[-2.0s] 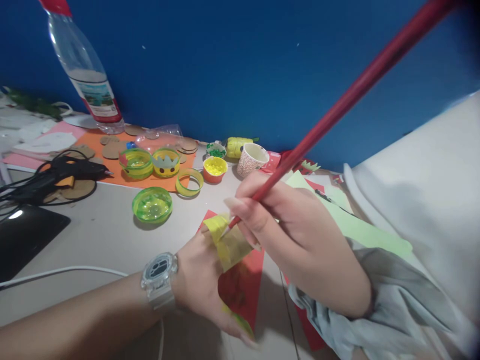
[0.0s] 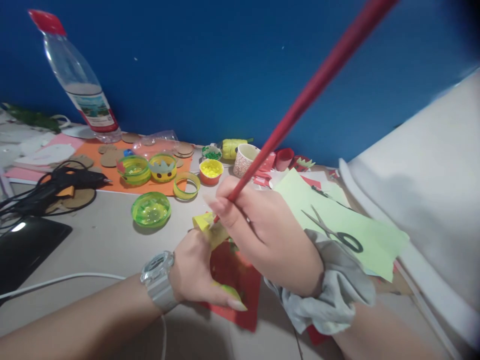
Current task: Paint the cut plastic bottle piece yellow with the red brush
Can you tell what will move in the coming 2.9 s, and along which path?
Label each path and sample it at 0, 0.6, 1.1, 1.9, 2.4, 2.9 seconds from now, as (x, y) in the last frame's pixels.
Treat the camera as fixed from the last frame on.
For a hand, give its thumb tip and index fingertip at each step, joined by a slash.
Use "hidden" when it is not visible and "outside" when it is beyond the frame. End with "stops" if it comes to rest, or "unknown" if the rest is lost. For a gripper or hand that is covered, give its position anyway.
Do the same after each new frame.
red paintbrush: (283, 128) (254, 124) hidden (456, 225) (280, 170) (249, 159)
cut plastic bottle ring with yellow paint: (210, 228) (208, 226) (211, 227) hidden hidden outside
left hand: (242, 325)/(249, 230) (236, 315)/(246, 230) (228, 319)/(243, 230) unknown
right hand: (208, 200)/(225, 220) (212, 198)/(227, 226) (323, 150)/(311, 191) (353, 194)/(319, 215) (252, 164)/(244, 174) (228, 159)/(221, 165)

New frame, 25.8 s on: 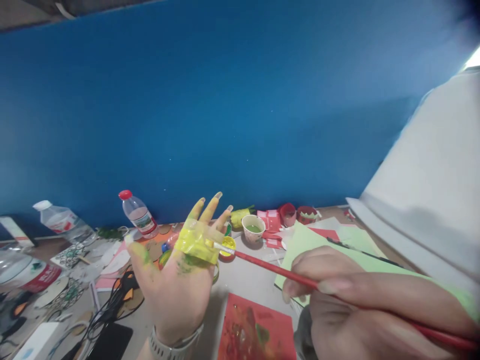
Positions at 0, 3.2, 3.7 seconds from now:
left hand: (129, 237)/(202, 198) (119, 254)/(201, 203) (140, 231)/(201, 200)

